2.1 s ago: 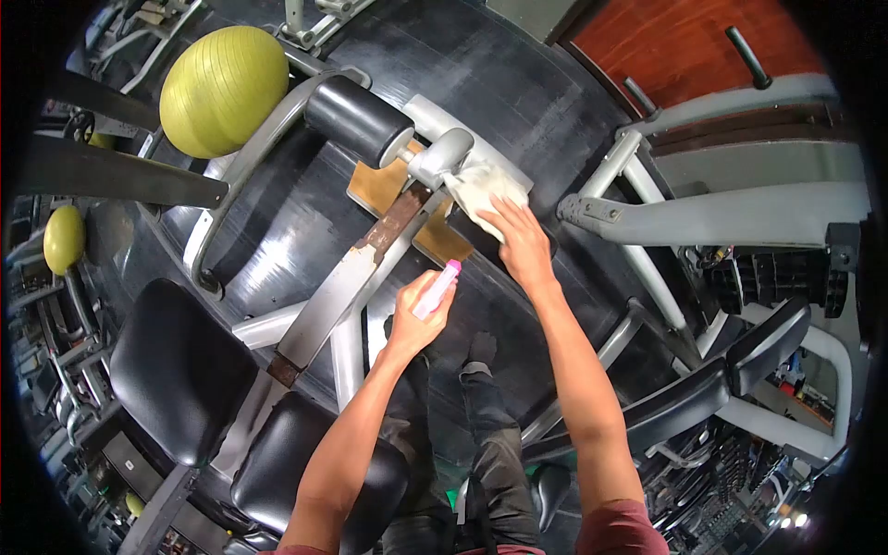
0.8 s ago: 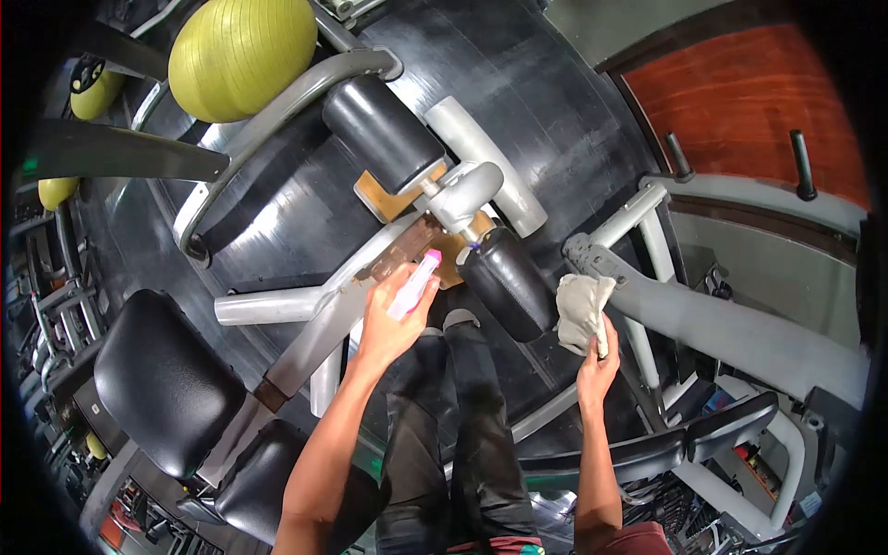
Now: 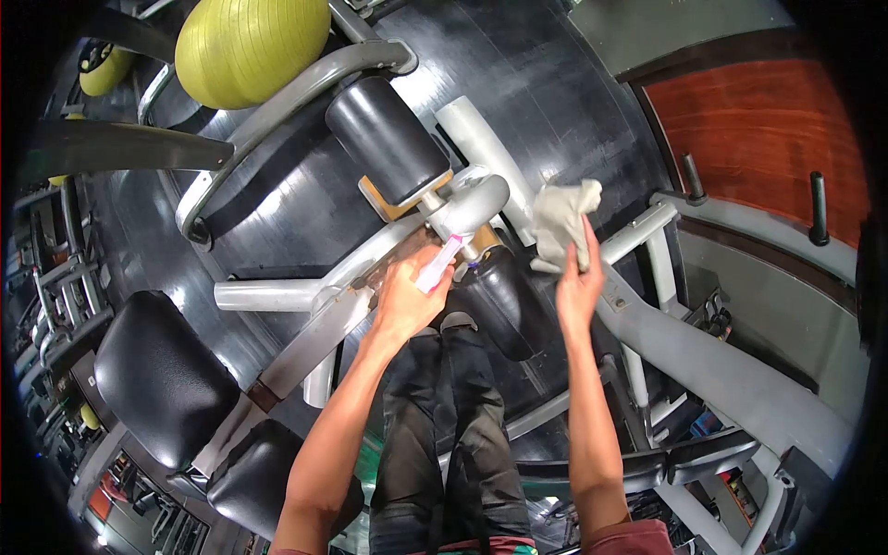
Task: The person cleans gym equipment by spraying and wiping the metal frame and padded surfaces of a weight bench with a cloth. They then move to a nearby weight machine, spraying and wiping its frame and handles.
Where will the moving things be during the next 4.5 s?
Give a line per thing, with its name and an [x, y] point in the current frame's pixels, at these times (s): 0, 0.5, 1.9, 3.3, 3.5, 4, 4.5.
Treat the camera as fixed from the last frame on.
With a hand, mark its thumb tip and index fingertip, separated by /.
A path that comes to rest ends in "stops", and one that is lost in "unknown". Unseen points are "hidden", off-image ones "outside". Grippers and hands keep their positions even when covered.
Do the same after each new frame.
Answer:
pink and white spray bottle: [438, 264] [406, 324] [383, 367] [402, 353] stops
white cleaning cloth: [562, 222] [501, 167] [467, 199] [467, 195] [465, 216] [502, 177] [493, 180]
left hand: [447, 270]/[446, 261] [419, 335]/[414, 302] [396, 365]/[410, 341] [412, 359]/[428, 339] stops
right hand: [570, 245]/[580, 217] [512, 206]/[494, 174] [463, 257]/[444, 222] [463, 249]/[439, 208] [484, 275]/[470, 238] [484, 219]/[491, 187] [484, 191]/[513, 173]

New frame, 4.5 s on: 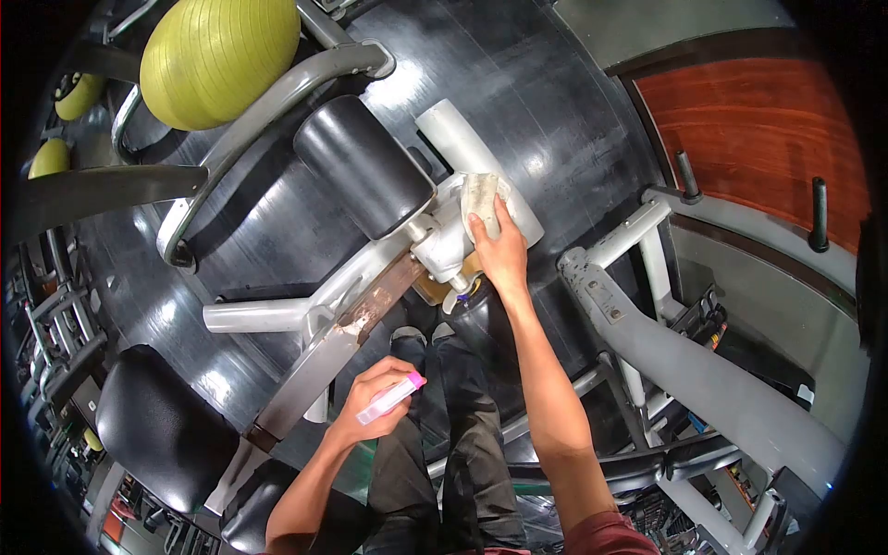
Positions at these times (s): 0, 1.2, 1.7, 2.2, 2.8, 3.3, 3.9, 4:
pink and white spray bottle: [391, 397] [384, 396] [380, 393] [376, 390] [307, 363] [271, 284] [281, 262] [270, 250]
white cleaning cloth: [480, 203] [443, 239] [449, 237] [496, 186] [447, 220] [446, 235] [481, 228] [486, 223]
left hand: [404, 399]/[418, 385] [398, 393]/[409, 378] [396, 391]/[403, 378] [392, 386]/[399, 372] [340, 361]/[334, 347] [293, 287]/[293, 279] [296, 264]/[295, 264] [284, 254]/[284, 251]
right hand: [471, 216]/[501, 193] [459, 263]/[457, 244] [471, 253]/[468, 237] [498, 188]/[495, 193] [441, 256]/[446, 241] [457, 260]/[460, 239] [481, 240]/[495, 232] [486, 237]/[498, 229]

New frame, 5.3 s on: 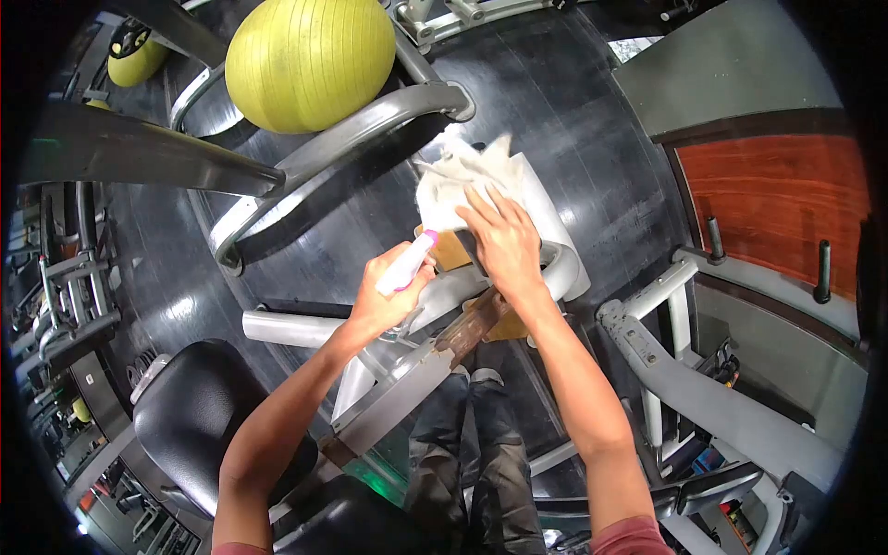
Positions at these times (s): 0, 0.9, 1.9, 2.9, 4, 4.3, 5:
white cleaning cloth: [465, 180] [515, 219] [558, 146] [533, 198] [560, 238] [458, 155] [528, 194]
right hand: [478, 226]/[465, 210] [524, 251]/[526, 231] [550, 188]/[558, 166] [537, 220]/[536, 214] [577, 254]/[572, 244] [476, 182]/[468, 163] [545, 213]/[542, 206]

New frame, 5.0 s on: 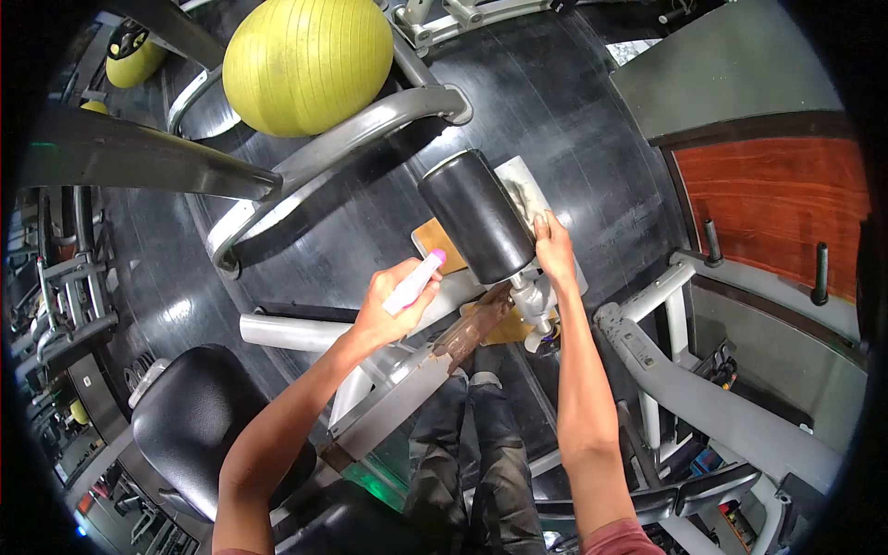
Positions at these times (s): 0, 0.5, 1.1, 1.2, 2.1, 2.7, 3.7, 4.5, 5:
pink and white spray bottle: [413, 282] [404, 277] stops
white cleaning cloth: [526, 198] [525, 156] [556, 246] [543, 166] [461, 143] [537, 204] [486, 238] [506, 236] [464, 157]
left hand: [435, 285]/[435, 279] [430, 277]/[429, 272] [428, 276]/[428, 270] [428, 278]/[428, 271] [422, 275]/[421, 269] [426, 274]/[425, 270] [424, 270]/[423, 268] [424, 270]/[423, 268] [425, 280]/[425, 273]
right hand: [542, 218]/[540, 211] [532, 190]/[534, 171] [576, 253]/[571, 237] [553, 206]/[551, 183] [482, 187]/[472, 166] [555, 223]/[552, 216] [503, 290]/[488, 276] [537, 273]/[527, 256] [491, 188]/[482, 170]

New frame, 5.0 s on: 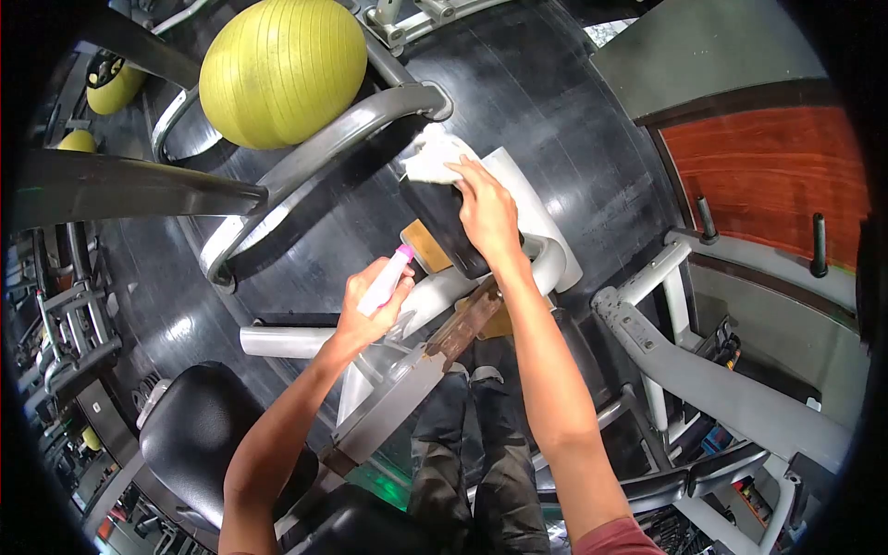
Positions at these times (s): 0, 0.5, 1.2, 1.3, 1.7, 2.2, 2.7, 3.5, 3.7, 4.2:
pink and white spray bottle: [384, 280] [375, 271] [365, 265] [366, 267] [370, 273] [408, 302] [524, 443] outside outside outside
white cleaning cloth: [437, 155] [510, 212] [501, 282] [531, 276] [451, 130] [492, 234] [527, 308] [643, 477] [666, 526] outside
left hand: [408, 282]/[407, 275] [397, 272]/[397, 267] [389, 263]/[388, 258] [389, 263]/[389, 258] [391, 268]/[393, 263] [431, 303]/[432, 298] [545, 440]/[545, 438] outside outside outside
right hand: [467, 183]/[456, 167] [528, 251]/[526, 222] [529, 309]/[522, 297] [569, 283]/[561, 274] [456, 158]/[451, 136] [526, 273]/[509, 255] [546, 340]/[539, 324] [654, 492]/[651, 473] [676, 538]/[679, 513] outside/[715, 554]

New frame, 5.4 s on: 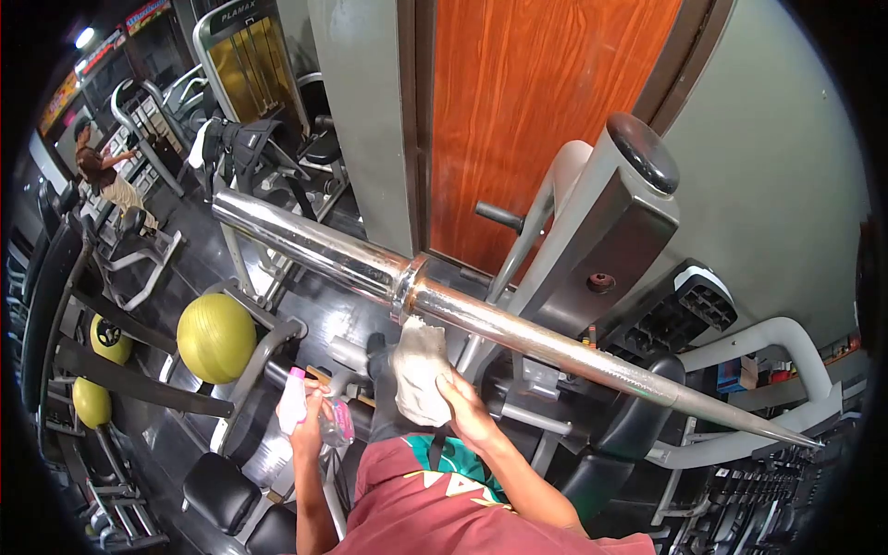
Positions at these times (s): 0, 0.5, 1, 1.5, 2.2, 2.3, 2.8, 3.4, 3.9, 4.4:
pink and white spray bottle: [297, 401] [347, 372] [336, 264] [302, 196] [321, 147] [327, 137] [383, 146] [398, 149] [435, 121] [499, 148]
white cleaning cloth: [420, 372] [423, 358] [431, 267] [385, 199] [390, 203] [390, 212] [429, 219] [423, 237] [404, 212] [427, 237]
left hand: [317, 395]/[315, 388] [369, 373]/[373, 367] [341, 276]/[346, 278] [317, 202]/[320, 199] [321, 164]/[334, 150] [323, 158]/[339, 142] [382, 161]/[396, 153] [393, 159]/[398, 157] [419, 130]/[425, 130] [485, 155]/[493, 156]
right hand: [437, 377]/[421, 361] [458, 345]/[442, 331] [450, 286]/[428, 275] [406, 205]/[398, 195] [396, 216]/[406, 202] [397, 225]/[408, 212] [428, 237]/[439, 226] [408, 250]/[434, 249] [376, 219]/[406, 227] [393, 240]/[426, 260]

